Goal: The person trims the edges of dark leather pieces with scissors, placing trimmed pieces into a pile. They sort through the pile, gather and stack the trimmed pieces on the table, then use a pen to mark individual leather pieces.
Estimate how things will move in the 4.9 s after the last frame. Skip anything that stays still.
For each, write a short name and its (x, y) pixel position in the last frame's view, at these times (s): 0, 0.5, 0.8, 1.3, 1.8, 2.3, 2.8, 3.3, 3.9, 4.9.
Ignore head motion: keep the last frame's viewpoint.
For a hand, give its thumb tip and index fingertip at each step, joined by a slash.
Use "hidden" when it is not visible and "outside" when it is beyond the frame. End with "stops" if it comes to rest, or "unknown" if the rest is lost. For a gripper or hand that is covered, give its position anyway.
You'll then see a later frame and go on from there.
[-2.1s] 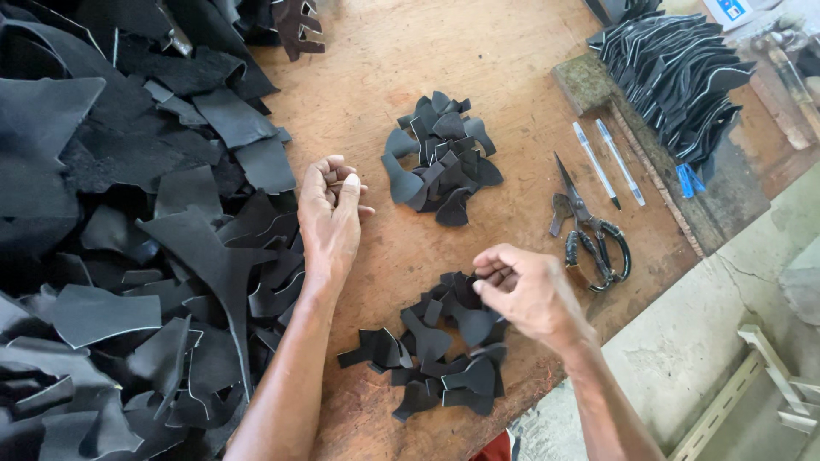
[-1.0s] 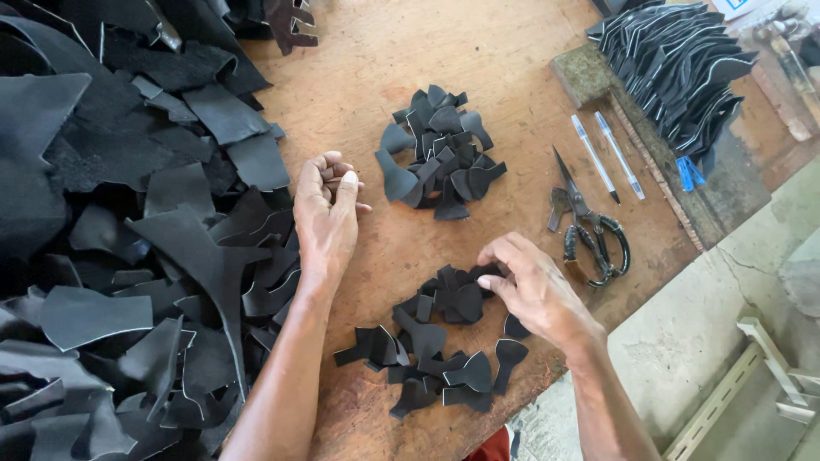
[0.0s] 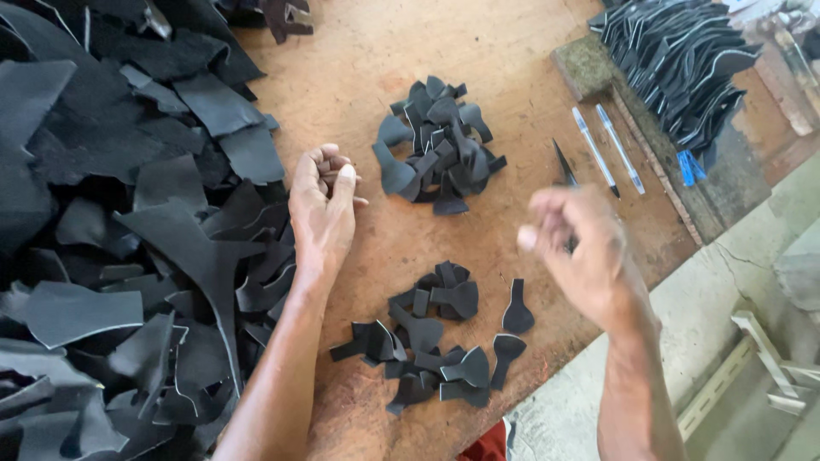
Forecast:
small black leather piece: (516, 312) (529, 353) (532, 325) hidden hidden hidden hidden hidden hidden hidden
small black leather piece: (506, 353) (506, 353) (505, 321) (431, 174) hidden hidden hidden hidden hidden hidden
small black leather piece: (457, 298) (457, 298) (457, 298) (457, 298) (474, 219) hidden hidden hidden hidden hidden
small black leather piece: hidden hidden hidden hidden (457, 300) (455, 304) (482, 302) hidden hidden hidden
small black leather piece: hidden hidden hidden hidden hidden (430, 293) (430, 293) (434, 296) (453, 195) hidden
left hand: (348, 170)/(340, 151) (341, 167)/(332, 148) (343, 173)/(335, 154) (350, 172)/(341, 154) (352, 172)/(343, 155) (352, 173)/(342, 153) (353, 172)/(344, 152) (357, 173)/(345, 154) (360, 170)/(348, 151) (364, 168)/(351, 147)
right hand: (522, 237)/(535, 208) (511, 344)/(510, 307) (505, 317)/(514, 307) (444, 315)/(435, 258) (484, 223)/(506, 183) (459, 306)/(454, 269) (476, 296)/(471, 280) (446, 289)/(451, 252) (459, 231)/(479, 202) (468, 272)/(463, 252)

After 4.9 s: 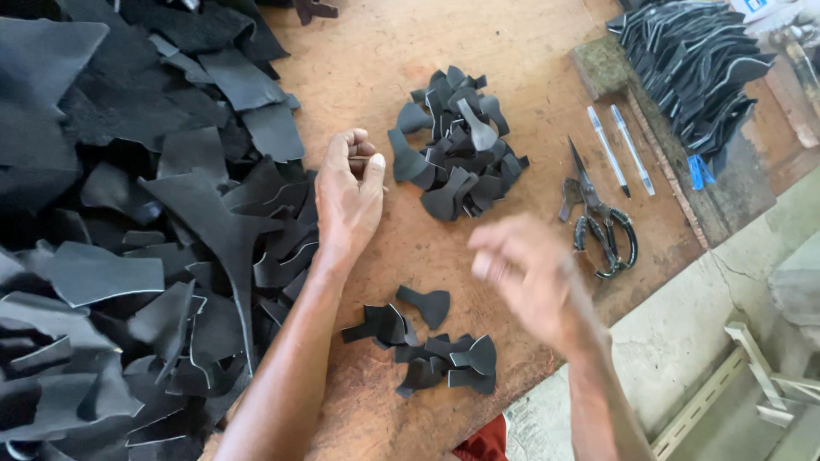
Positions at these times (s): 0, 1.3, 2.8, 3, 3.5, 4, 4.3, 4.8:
small black leather piece: (477, 356) (500, 252) hidden hidden hidden hidden hidden hidden
small black leather piece: hidden (442, 345) (442, 345) (436, 344) (464, 306) (479, 182) (479, 182) hidden
small black leather piece: hidden (387, 321) (387, 321) (387, 321) (387, 321) (387, 321) (414, 305) (448, 197)
right hand: (479, 264)/(475, 244) (478, 262)/(493, 233) (450, 310)/(457, 305) (450, 345)/(456, 322) (474, 310)/(478, 308) (432, 291)/(445, 274) (431, 305)/(430, 295) (474, 248)/(489, 224)

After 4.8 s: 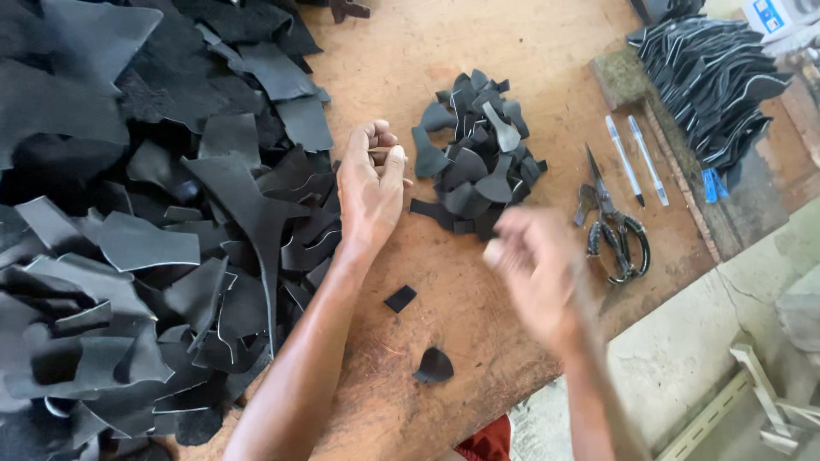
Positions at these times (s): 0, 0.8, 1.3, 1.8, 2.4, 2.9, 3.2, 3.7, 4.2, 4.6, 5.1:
pile of small trimmed leather pieces: (478, 154) (478, 154) (478, 154) (469, 139) (460, 148) (451, 144) (458, 144) (464, 143) (462, 143) (470, 154) (453, 172)
left hand: (398, 147)/(389, 127) (358, 314)/(376, 283) (447, 273)/(397, 189) (429, 219)/(439, 141) (489, 224)/(429, 130) (470, 217)/(414, 126) (477, 222)/(431, 126) (479, 208)/(446, 130) (472, 211)/(454, 133) (461, 190)/(415, 121) (438, 206)/(395, 148)
right hand: (489, 249)/(506, 226) (486, 217)/(510, 178) (454, 253)/(531, 176) (439, 204)/(481, 150) (431, 126)/(432, 81) (412, 116)/(422, 91) (447, 110)/(452, 74) (474, 157)/(491, 119) (472, 165)/(492, 124) (501, 172)/(525, 134) (474, 196)/(500, 159)

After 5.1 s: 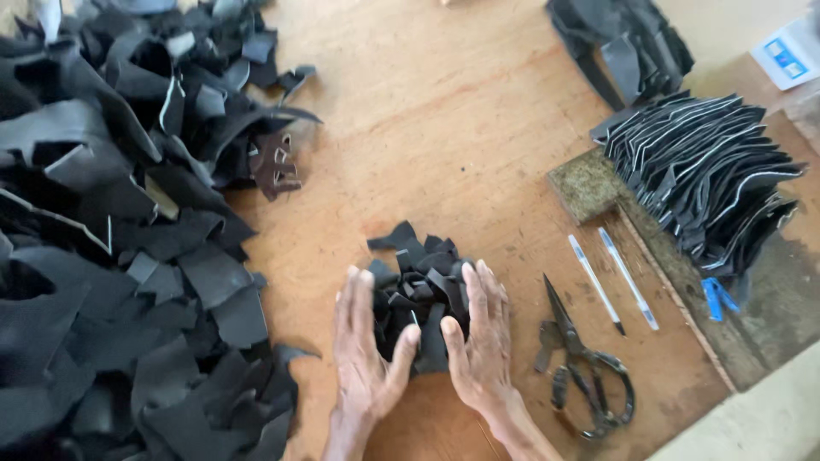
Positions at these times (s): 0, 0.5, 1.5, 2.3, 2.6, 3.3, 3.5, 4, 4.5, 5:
bundle of long black leather strips: (620, 44) (620, 44) (620, 44) (620, 44) (620, 44) (599, 64) (635, 36) outside outside (671, 1)
pile of small trimmed leather pieces: (419, 297) (390, 311) stops
left hand: (410, 328)/(361, 277) (530, 243)/(511, 216) (599, 163)/(543, 164) (540, 141)/(517, 136) (533, 109)/(510, 110) (582, 139)/(551, 75) (623, 105)/(596, 38) (674, 20)/outside (655, 21)/outside (662, 22)/outside
right hand: (444, 317)/(474, 265) (611, 311)/(615, 267) (697, 277)/(727, 260) (641, 138)/(652, 112) (605, 97)/(600, 60) (601, 109)/(610, 81) (640, 60)/(650, 45) outside outside (641, 22)/outside

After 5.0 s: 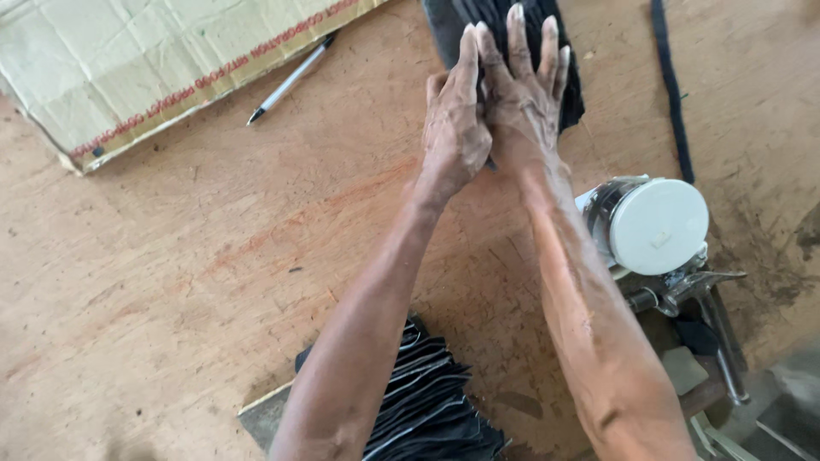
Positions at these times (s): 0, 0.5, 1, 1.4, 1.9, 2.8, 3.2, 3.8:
large stack of black leather cutouts: (416, 402) (416, 402) (416, 402) (416, 402) (409, 385) (407, 393) (371, 350) (280, 100)
bundle of long black leather strips: (506, 58) (523, 71) stops
left hand: (484, 98)/outside (463, 161)/(464, 105) (382, 299)/(357, 276) (395, 301)/(355, 270) (416, 334)/(369, 287) (431, 455)/(369, 315) (389, 349)/(337, 278) (331, 82)/(284, 5)
right hand: (472, 77)/(475, 8) (494, 171)/(503, 122) (505, 449)/(522, 422) (466, 436)/(511, 407) (446, 426)/(507, 355) (448, 406)/(466, 357) (426, 364)/(439, 313) (311, 170)/(360, 102)

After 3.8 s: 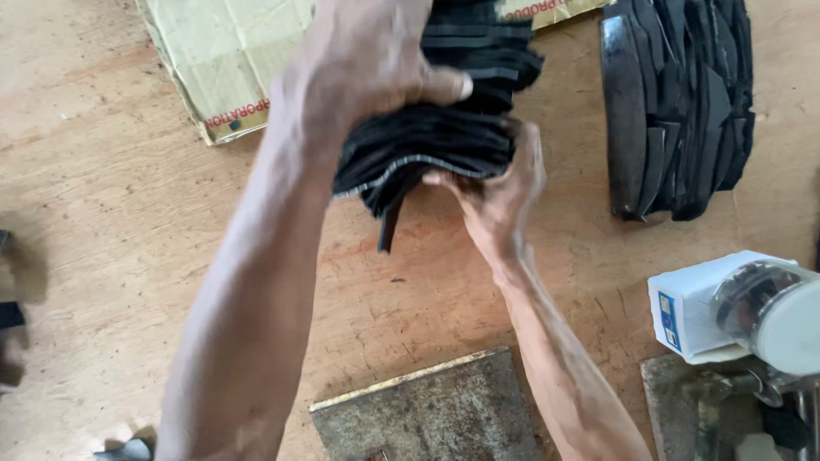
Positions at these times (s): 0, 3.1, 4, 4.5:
left hand: (472, 92)/outside (407, 124)/(397, 38) outside outside

